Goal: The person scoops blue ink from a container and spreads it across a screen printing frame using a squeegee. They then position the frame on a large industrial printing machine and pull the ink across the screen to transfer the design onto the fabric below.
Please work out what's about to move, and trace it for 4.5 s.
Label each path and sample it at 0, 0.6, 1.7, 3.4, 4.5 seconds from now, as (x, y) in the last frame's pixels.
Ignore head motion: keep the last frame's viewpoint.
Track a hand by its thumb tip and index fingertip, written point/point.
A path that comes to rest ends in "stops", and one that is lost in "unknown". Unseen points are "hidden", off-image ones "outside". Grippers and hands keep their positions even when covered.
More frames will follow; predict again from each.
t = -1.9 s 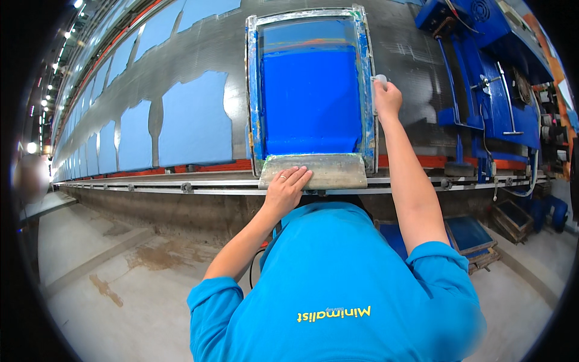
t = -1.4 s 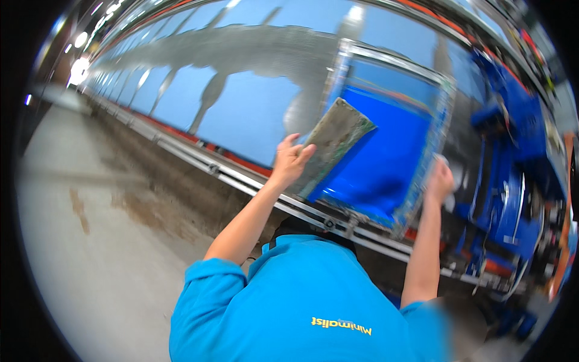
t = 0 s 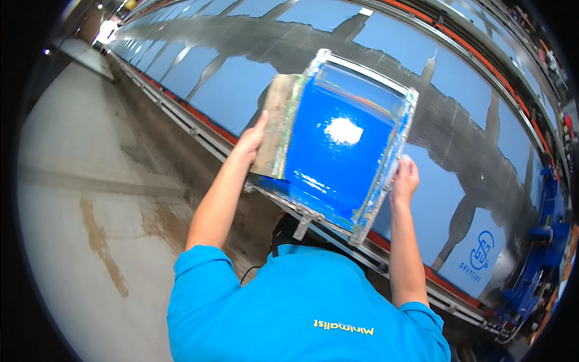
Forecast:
metal screen printing frame with blue mesh: (339, 145) (373, 185) (373, 176) stops
wooden squeegee: (277, 127) (314, 166) (317, 146) stops
left hand: (267, 111)/(282, 124) (311, 152)/(319, 164) (301, 138)/(292, 143) (504, 332)/(502, 329) (447, 311)/(445, 306)
right hand: (403, 160)/(405, 157) (430, 203)/(431, 201) (394, 292)/(391, 292) (468, 344)/(465, 348) (489, 313)/(488, 316)

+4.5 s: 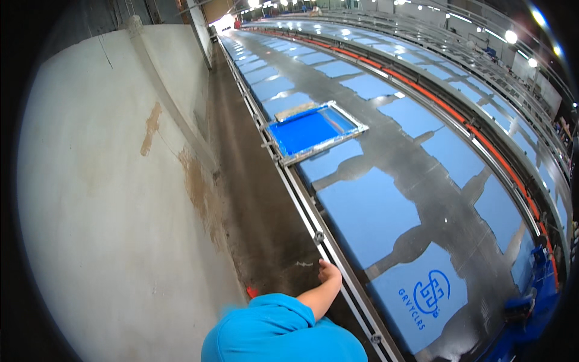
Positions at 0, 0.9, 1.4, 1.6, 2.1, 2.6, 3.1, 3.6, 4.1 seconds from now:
left hand: (319, 259)/(326, 266) (317, 258)/(325, 267) (316, 255)/(323, 264) (316, 254)/(324, 263) (315, 253)/(322, 262) (315, 250)/(322, 260) (298, 256)/(298, 270) (222, 251)/(220, 257) (240, 266)/(239, 273)
right hand: (379, 328)/(377, 333) (388, 318)/(385, 325) (389, 318)/(384, 324) (389, 317)/(384, 324) (390, 315)/(384, 323) (389, 316)/(383, 324) (348, 328)/(339, 335) (318, 272)/(315, 278) (311, 286)/(309, 292)

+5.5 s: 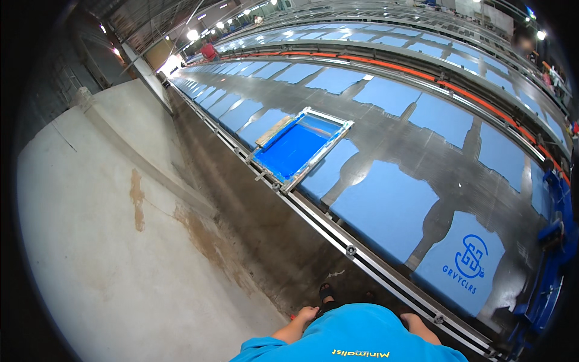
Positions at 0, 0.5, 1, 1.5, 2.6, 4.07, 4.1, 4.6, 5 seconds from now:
left hand: (319, 306)/(317, 313) (329, 302)/(325, 306) (333, 303)/(327, 302) (322, 306)/(320, 309) (315, 294)/(307, 290) (324, 296)/(317, 302) (324, 296)/(316, 301) (343, 279)/(339, 280) (353, 294)/(351, 296)
right hand: (400, 322)/(400, 325) (402, 320)/(402, 323) (402, 320)/(402, 323) (397, 316)/(397, 317) (394, 310)/(395, 308) (393, 315)/(394, 318) (393, 316)/(393, 321) (391, 351)/(388, 356) (414, 354)/(412, 358)

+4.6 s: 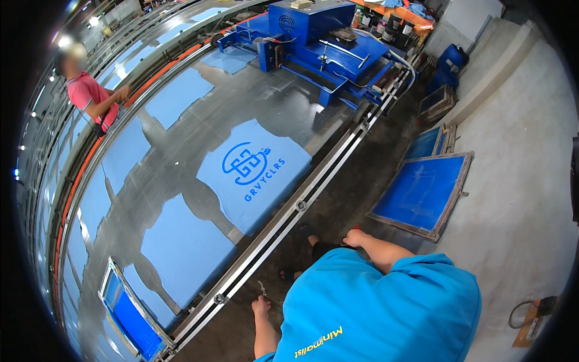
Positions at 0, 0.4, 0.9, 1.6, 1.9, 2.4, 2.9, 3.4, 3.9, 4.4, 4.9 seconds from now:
blue rail-mounted dryer machine: (324, 47) (324, 47) (324, 47) (324, 47) (324, 47) (324, 47) (324, 47) (324, 47) (319, 59) (320, 55) (320, 54)
left hand: (261, 294)/(264, 297) (278, 284)/(280, 286) (308, 236)/(308, 238) (347, 214)/(349, 214) (356, 188)/(360, 191) (371, 175)/(373, 181) (359, 172)/(361, 179) (357, 191)/(354, 199) (364, 163)/(368, 169) (373, 192)/(374, 198) (398, 213)/(403, 219)
right hand: (343, 240)/(349, 241) (350, 215)/(354, 215) (358, 151)/(364, 158) (357, 14)/(356, 13) (339, 2)/outside (335, 2)/outside (329, 1)/(330, 0) (414, 54)/(414, 55) (411, 74)/(412, 81) (407, 71)/(410, 78) (404, 70)/(408, 79)

